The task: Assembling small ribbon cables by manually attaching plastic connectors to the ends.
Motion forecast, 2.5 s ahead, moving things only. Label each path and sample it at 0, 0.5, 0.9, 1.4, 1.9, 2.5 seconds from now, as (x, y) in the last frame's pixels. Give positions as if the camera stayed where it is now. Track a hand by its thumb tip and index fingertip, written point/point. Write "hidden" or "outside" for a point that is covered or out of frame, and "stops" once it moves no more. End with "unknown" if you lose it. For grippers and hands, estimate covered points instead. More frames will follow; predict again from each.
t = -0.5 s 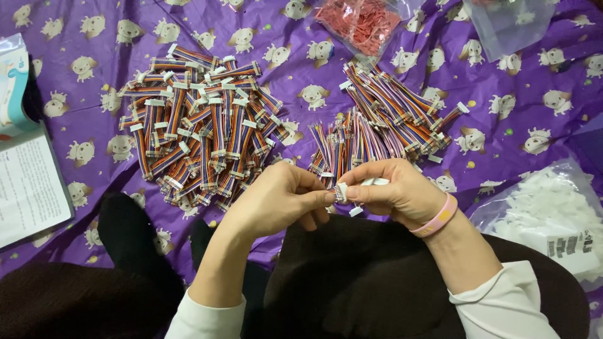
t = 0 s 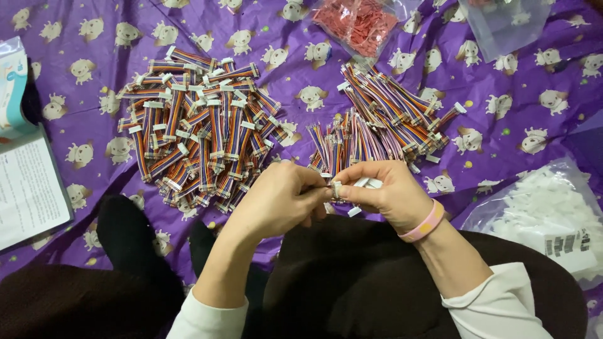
handful of white plastic connectors: (369, 183) (372, 179) (375, 178) (371, 182) (370, 179) (407, 183)
left hand: (326, 197)/(329, 208) (325, 183)/(325, 200) (327, 196)/(327, 214) (325, 192)/(322, 205) (329, 189)/(332, 201) (336, 198)/(319, 195)
right hand: (338, 193)/(337, 182) (344, 189)/(340, 181) (344, 186)/(343, 176) (342, 189)/(339, 178) (342, 184)/(340, 177) (385, 135)/(373, 147)

